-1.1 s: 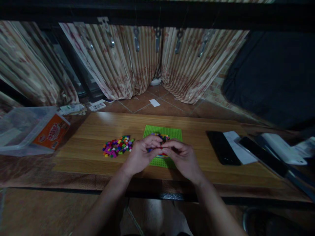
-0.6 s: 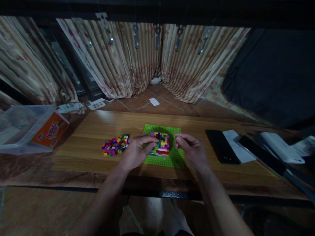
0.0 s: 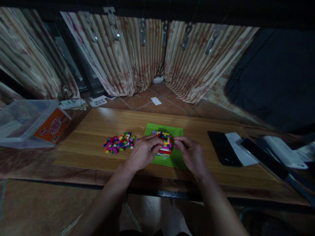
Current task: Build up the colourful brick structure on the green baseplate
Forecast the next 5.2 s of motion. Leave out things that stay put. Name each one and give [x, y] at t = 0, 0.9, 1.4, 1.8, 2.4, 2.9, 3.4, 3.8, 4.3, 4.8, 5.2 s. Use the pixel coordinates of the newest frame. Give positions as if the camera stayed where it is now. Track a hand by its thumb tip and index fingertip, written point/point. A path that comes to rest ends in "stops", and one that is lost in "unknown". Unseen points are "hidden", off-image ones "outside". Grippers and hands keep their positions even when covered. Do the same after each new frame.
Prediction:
left hand: [161, 146]/[164, 147] [157, 142]/[160, 141] [159, 144]/[163, 143] [164, 146]/[165, 148] [163, 145]/[166, 146] [159, 141]/[161, 133] [160, 141]/[161, 133] [157, 140]/[161, 134] [149, 140]/[154, 135] [116, 141]/[123, 137] [118, 153]/[123, 150]
right hand: [175, 142]/[173, 141] [166, 145]/[165, 144] [166, 144]/[167, 142] [173, 140]/[174, 139] [174, 139]/[174, 139] [172, 139]/[172, 139] [166, 141]/[170, 137] [165, 141]/[169, 137] [171, 137]/[170, 136] [173, 137]/[172, 137] [174, 136]/[173, 137]

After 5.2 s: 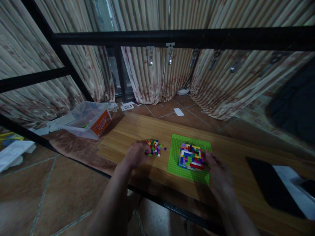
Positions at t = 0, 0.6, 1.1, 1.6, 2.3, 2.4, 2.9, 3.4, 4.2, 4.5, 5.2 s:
left hand: [147, 156]/[151, 154] [179, 154]/[181, 155] [194, 157]/[193, 160] [194, 157]/[194, 159] [194, 156]/[192, 161] [194, 156]/[192, 162] [162, 139]/[165, 138] [153, 143]/[160, 139] [165, 144]/[168, 144] [184, 152]/[186, 154] [189, 155]/[189, 155]
right hand: [206, 153]/[204, 153] [208, 151]/[205, 151] [206, 152]/[202, 151] [197, 153]/[199, 150] [198, 155]/[209, 147] [197, 155]/[209, 146] [209, 153]/[213, 149] [207, 153]/[208, 150] [206, 153]/[207, 151] [209, 153]/[206, 151] [201, 155]/[198, 153]

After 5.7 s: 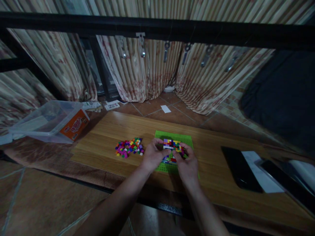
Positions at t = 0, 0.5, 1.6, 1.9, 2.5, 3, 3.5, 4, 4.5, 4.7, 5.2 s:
left hand: [170, 151]/[165, 144] [169, 148]/[163, 143] [139, 148]/[144, 149] [139, 147]/[141, 150] [143, 144]/[143, 148] [163, 146]/[160, 152] [162, 144]/[159, 153] [166, 151]/[164, 154] [167, 150]/[164, 152] [166, 150]/[164, 152] [163, 148]/[162, 151]
right hand: [175, 150]/[179, 144] [178, 150]/[180, 144] [182, 149]/[183, 145] [182, 148]/[183, 145] [183, 148]/[183, 145] [170, 154]/[167, 148] [169, 153]/[166, 151] [168, 151]/[167, 148] [171, 150]/[172, 144] stops

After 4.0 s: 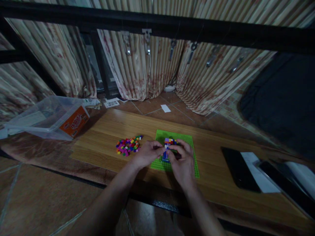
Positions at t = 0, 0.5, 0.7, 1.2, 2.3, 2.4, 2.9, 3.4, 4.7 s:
small green brick: hidden hidden hidden hidden hidden hidden hidden [166, 148] [170, 154]
left hand: [168, 150]/[165, 153] [168, 149]/[166, 151] [168, 149]/[165, 151] [164, 147]/[163, 150] [134, 144]/[138, 146] [131, 146]/[138, 146] [143, 151]/[143, 151] [164, 151]/[163, 152] [159, 145]/[158, 146]
right hand: [170, 150]/[169, 147] [173, 149]/[173, 143] [172, 149]/[172, 143] [173, 149]/[175, 143] [184, 147]/[183, 145] [184, 147]/[183, 145] [183, 147]/[182, 145] [175, 153]/[172, 148] [174, 155]/[172, 153]

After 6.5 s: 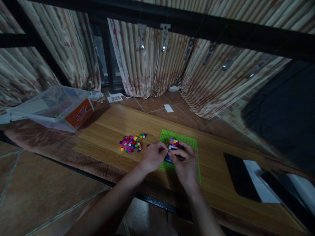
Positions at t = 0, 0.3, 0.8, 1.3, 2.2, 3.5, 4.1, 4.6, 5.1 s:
small white brick: [169, 148] [169, 148] [170, 147] [171, 147] [178, 151] [171, 153] hidden hidden hidden
left hand: [167, 151]/[168, 154] [168, 151]/[168, 154] [168, 151]/[168, 154] [171, 149]/[172, 148] [167, 147]/[167, 147] [168, 152]/[169, 153] [170, 148]/[170, 147] [172, 150]/[172, 148] [169, 150]/[170, 150]
right hand: [171, 152]/[170, 152] [173, 153]/[172, 151] [172, 150]/[173, 147] [176, 150]/[174, 146] [182, 153]/[178, 152] [174, 153]/[172, 154] [178, 152]/[176, 149] [179, 152]/[177, 150] [176, 155]/[175, 154]

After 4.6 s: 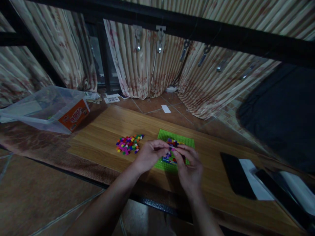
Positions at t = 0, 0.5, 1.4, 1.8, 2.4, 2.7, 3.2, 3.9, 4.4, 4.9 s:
small purple brick: [147, 146] [147, 146] [147, 146] [147, 146] [147, 146] [152, 147] [173, 156] [180, 150] [173, 154] [171, 153]
left hand: [169, 151]/[170, 149] [167, 151]/[168, 151] [171, 151]/[167, 151] [168, 148]/[165, 148] [143, 149]/[149, 148] [149, 148]/[153, 150] [170, 158]/[170, 158] [164, 150]/[163, 152] [164, 152]/[166, 154] [164, 153]/[167, 155]
right hand: [177, 153]/[174, 150] [174, 155]/[173, 155] [173, 154]/[173, 156] [173, 155]/[174, 155] [180, 152]/[179, 153] [178, 153]/[176, 151] [172, 158]/[170, 157] [182, 155]/[176, 150] [175, 156]/[171, 157] [174, 153]/[172, 154]

